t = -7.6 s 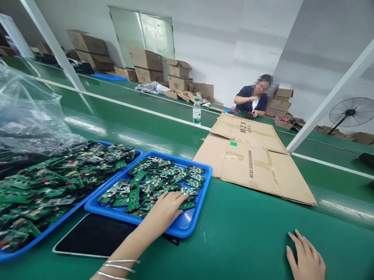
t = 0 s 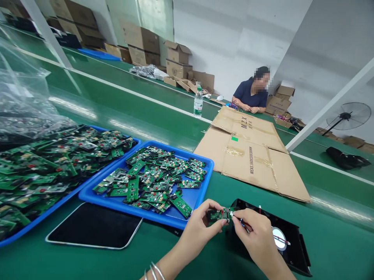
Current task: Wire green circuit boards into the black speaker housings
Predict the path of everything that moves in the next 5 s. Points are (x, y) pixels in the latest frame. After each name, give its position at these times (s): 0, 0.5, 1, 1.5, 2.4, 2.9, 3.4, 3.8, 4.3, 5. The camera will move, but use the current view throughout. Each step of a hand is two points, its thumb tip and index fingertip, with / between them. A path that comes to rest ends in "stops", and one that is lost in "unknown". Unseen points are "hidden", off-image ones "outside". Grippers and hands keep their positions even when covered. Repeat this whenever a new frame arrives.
black speaker housing: (269, 237) (269, 237) (269, 237) (269, 237) (263, 231) (274, 232) stops
green circuit board: (221, 216) (221, 224) (221, 227) (220, 234) (254, 252) (259, 218) (257, 218) (259, 222) (258, 224) (252, 214)
left hand: (227, 221)/(223, 212) (221, 218)/(228, 212) (223, 221)/(231, 210) (225, 233)/(231, 218) (260, 257)/(256, 241) (262, 218)/(263, 214) (260, 219)/(262, 214) (259, 221)/(266, 222) (259, 219)/(267, 222) (256, 217)/(253, 204)
right hand: (237, 218)/(232, 219) (232, 222)/(227, 228) (232, 225)/(226, 229) (230, 232)/(226, 239) (286, 238)/(285, 243) (270, 217)/(268, 221) (263, 227)/(262, 234) (262, 226)/(263, 233) (261, 227)/(259, 230) (265, 226)/(261, 230)

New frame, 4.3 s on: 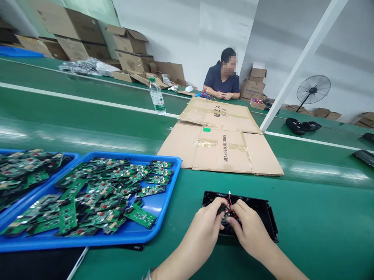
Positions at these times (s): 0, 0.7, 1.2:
green circuit board: (225, 214) (218, 206) (225, 210)
left hand: (222, 210)/(231, 211) (221, 208)/(221, 195) (223, 214)/(232, 203)

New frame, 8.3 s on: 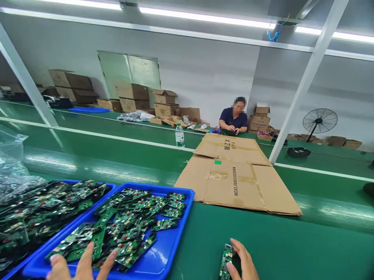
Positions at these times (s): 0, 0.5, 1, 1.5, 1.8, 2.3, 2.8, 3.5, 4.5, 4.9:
green circuit board: (227, 262) (229, 266) (230, 270) (226, 273) (226, 274) (225, 277) (224, 279) (225, 277) (231, 276) (229, 274)

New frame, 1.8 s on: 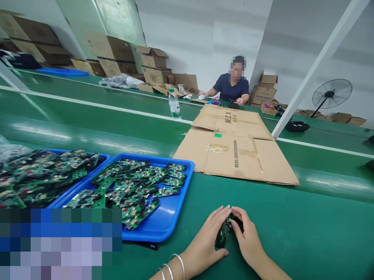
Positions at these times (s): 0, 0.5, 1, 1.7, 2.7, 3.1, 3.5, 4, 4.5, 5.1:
left hand: (223, 253)/(232, 210) (224, 256)/(232, 212) (224, 256)/(233, 213) (225, 254)/(233, 213) (234, 261)/(234, 213) (228, 256)/(233, 213) (226, 252)/(232, 212) (227, 258)/(231, 213) (226, 253)/(232, 212) (219, 235)/(233, 219)
right hand: (233, 220)/(230, 210) (230, 224)/(227, 214) (229, 225)/(226, 215) (231, 223)/(226, 213) (237, 224)/(235, 219) (237, 221)/(233, 219) (237, 223)/(233, 218) (236, 221)/(233, 211) (235, 221)/(230, 215) (236, 220)/(231, 216)

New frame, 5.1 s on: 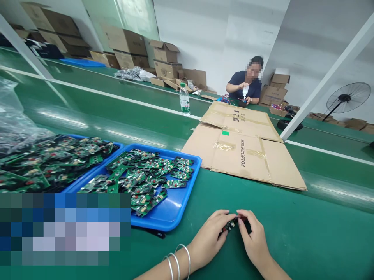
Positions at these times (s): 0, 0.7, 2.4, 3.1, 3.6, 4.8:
green circuit board: (230, 225) (231, 224) hidden hidden (208, 202) (205, 219)
black speaker housing: hidden hidden (248, 125) (244, 126) (243, 158) (248, 230)
right hand: (241, 219)/(236, 214) (239, 219)/(233, 217) (235, 198)/(232, 195) (237, 135)/(239, 132) (246, 180)/(242, 175) (218, 223)/(210, 223)

